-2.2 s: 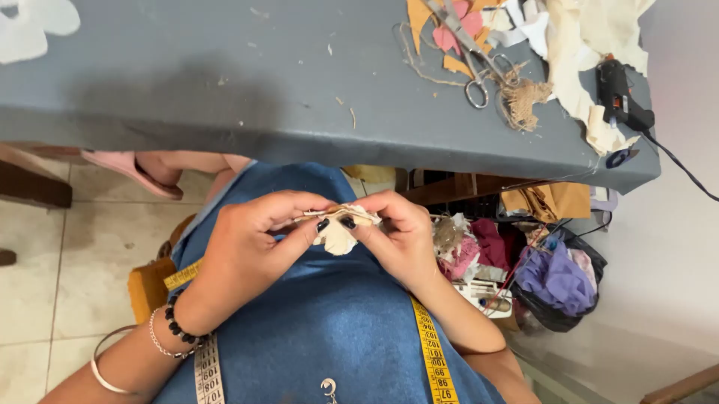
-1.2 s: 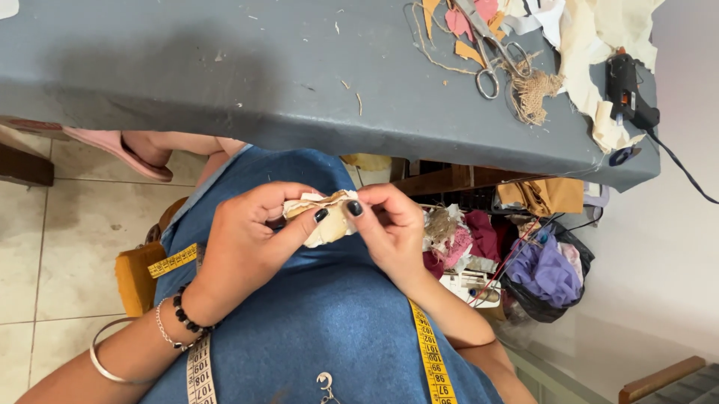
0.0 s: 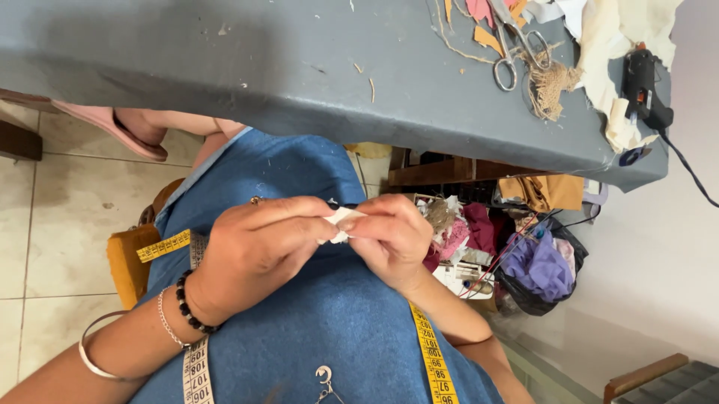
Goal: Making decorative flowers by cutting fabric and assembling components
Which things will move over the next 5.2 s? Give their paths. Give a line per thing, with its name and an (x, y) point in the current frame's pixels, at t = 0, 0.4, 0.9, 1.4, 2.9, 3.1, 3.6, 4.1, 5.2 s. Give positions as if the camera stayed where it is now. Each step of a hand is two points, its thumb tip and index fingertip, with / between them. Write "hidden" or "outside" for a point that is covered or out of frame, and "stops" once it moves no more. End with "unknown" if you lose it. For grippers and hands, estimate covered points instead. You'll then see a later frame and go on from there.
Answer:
stack of cream fabric flower cutouts: (342, 222) (330, 209) (328, 228) (335, 200) outside outside outside stops
bundle of wooden skewers: hidden hidden hidden hidden outside outside outside outside (291, 4)
left hand: (319, 224)/(330, 233) (320, 220)/(317, 186) (300, 217)/(318, 210) (320, 215)/(312, 155) outside outside outside outside outside
right hand: (350, 230)/(347, 226) (355, 207)/(360, 192) (347, 208)/(343, 196) (359, 196)/(362, 161) (412, 85)/(415, 68) (409, 80)/(410, 65) (404, 84)/(403, 70) (421, 72)/(413, 61) (510, 31)/(504, 31)

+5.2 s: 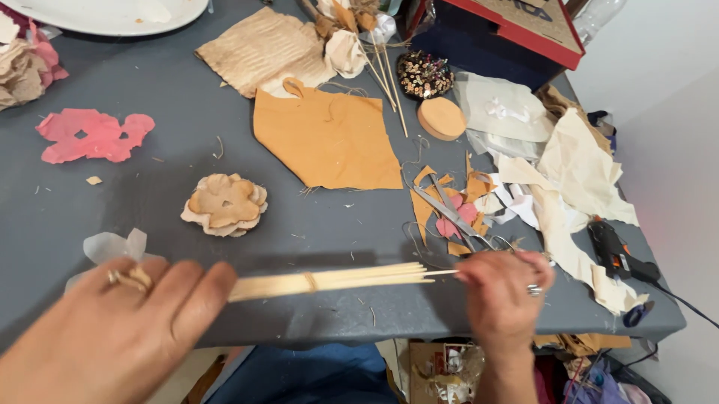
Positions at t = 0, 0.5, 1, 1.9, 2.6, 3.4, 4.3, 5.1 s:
bundle of wooden skewers: (306, 283) (242, 39) (205, 87) stops
single wooden skewer: (440, 273) (625, 186) (493, 218) (500, 213) (360, 241) stops
tan fabric flower cutout: hidden hidden hidden (234, 177) (275, 288) outside outside outside
left hand: (163, 311)/(220, 267) (163, 67)/(173, 62) (159, 202)/(186, 241) (183, 200)/(208, 198) (245, 312)/(263, 304) outside outside outside/(307, 395)
right hand: (466, 260)/(460, 263) (573, 274)/(574, 259) (538, 286)/(546, 284) (529, 281)/(522, 270) (303, 347)/(316, 295) outside outside/(363, 394) (341, 390)/(340, 387)

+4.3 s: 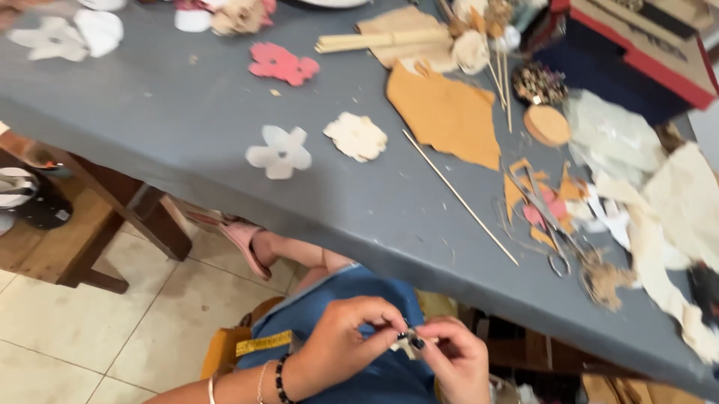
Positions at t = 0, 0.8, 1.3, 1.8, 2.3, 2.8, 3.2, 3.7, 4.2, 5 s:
tan fabric flower cutout: (406, 342) (389, 317) (392, 315) (400, 326) (430, 329) (463, 232) (451, 224) (468, 221) (488, 225) (483, 241)
metal scissors: (550, 222) (550, 222) (550, 222) (550, 222) (550, 222) (547, 211) (566, 209) (641, 235) (467, 306) (465, 288)
left hand: (400, 328)/(403, 331) (382, 304)/(383, 299) (386, 305)/(394, 289) (389, 316)/(385, 320) (403, 325)/(426, 321) (429, 238)/(459, 234) (413, 229)/(448, 218) (431, 226)/(464, 215) (464, 241)/(498, 222) (457, 261)/(495, 228)
right hand: (420, 339)/(421, 329) (406, 315)/(404, 313) (414, 317)/(415, 315) (423, 331)/(423, 324) (487, 322)/(482, 321) (569, 266)/(571, 231) (611, 248)/(604, 229) (599, 294)/(608, 271) (468, 379)/(441, 333) (444, 353)/(439, 331)

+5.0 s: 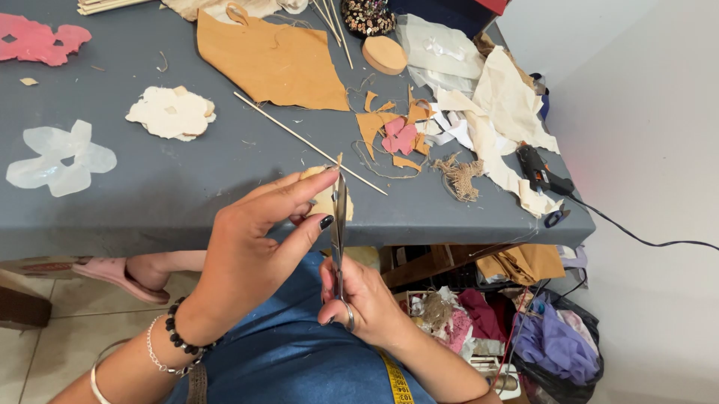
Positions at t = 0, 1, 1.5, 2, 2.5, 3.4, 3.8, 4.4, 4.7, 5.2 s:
tan fabric flower cutout: (327, 193) (328, 196) (198, 179) (214, 163) (177, 171) stops
metal scissors: (339, 241) (339, 243) (422, 242) (420, 96) (416, 113) stops
white fabric flower cutout: outside outside outside outside outside outside (238, 193) (312, 295) (296, 308) (299, 313)
left hand: (314, 221)/(334, 176) (306, 223)/(330, 181) (201, 206)/(226, 166) (177, 166)/(183, 176) outside outside (185, 208)/(208, 191) (304, 292)/(303, 276) (295, 299)/(295, 287) (294, 296)/(293, 288)
right hand: (328, 314)/(330, 290) (315, 308)/(331, 297) (419, 297)/(418, 272) (437, 122)/(435, 102) (356, 148)/(370, 134) (287, 168)/(294, 160) (286, 236)/(278, 148) (321, 282)/(325, 279) (311, 288)/(310, 280) (311, 301)/(313, 294)

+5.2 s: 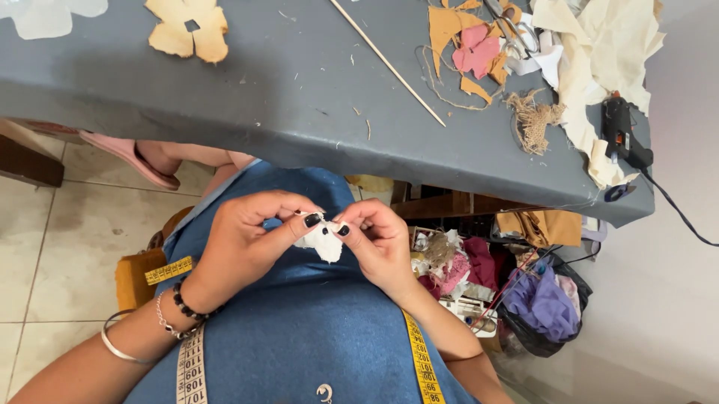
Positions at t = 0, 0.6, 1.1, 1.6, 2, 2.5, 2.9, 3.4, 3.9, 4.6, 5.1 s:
white fabric flower cutout: (321, 237) (314, 217) (329, 231) (323, 227) (318, 231) (327, 233) (316, 227) (321, 234) (312, 218) (308, 231) (310, 222)
left hand: (318, 217)/(317, 207) (306, 216)/(310, 207) (315, 217)/(318, 207) (304, 216)/(311, 205) (312, 227)/(315, 209) (315, 230)/(322, 207) (314, 218)/(321, 206) (313, 220)/(316, 220) (301, 209)/(308, 201) (301, 229)/(307, 218) (305, 221)/(312, 201)
right hand: (335, 225)/(338, 217) (334, 249)/(341, 232) (336, 221)/(336, 207) (336, 219)/(337, 211) (331, 223)/(333, 214) (336, 219)/(337, 212) (328, 221)/(329, 210) (328, 221)/(331, 217) (322, 228)/(322, 208) (325, 226)/(322, 219) (330, 215)/(328, 208)

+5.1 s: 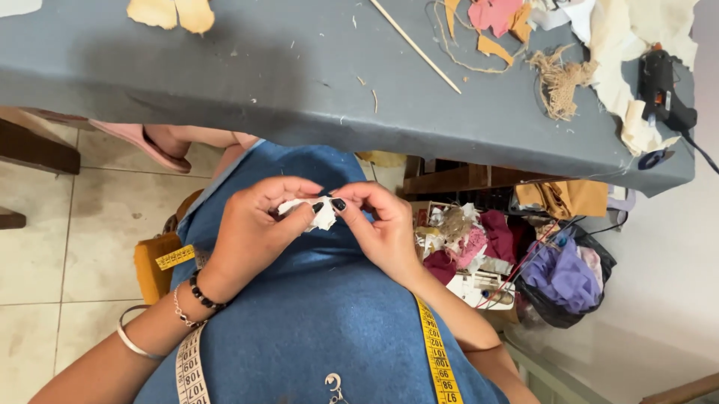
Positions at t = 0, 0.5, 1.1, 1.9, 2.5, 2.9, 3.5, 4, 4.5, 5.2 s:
white fabric flower cutout: (313, 211) (316, 224) (308, 219) (305, 208) (313, 219) (312, 219) (307, 215) (316, 233) (312, 221) (316, 229)
left hand: (310, 208)/(317, 186) (313, 215)/(322, 199) (316, 216)/(319, 200) (314, 215)/(311, 184) (324, 226)/(325, 192) (315, 226)/(321, 193) (316, 221)/(314, 202) (319, 230)/(320, 221) (317, 219)/(318, 207) (315, 222)/(322, 210)
right hand: (336, 201)/(334, 193) (347, 203)/(338, 198) (331, 217)/(330, 208) (343, 217)/(342, 197) (340, 216)/(337, 211) (337, 218)/(337, 201) (337, 219)/(333, 213) (345, 221)/(339, 212) (345, 222)/(343, 203) (344, 215)/(339, 209)

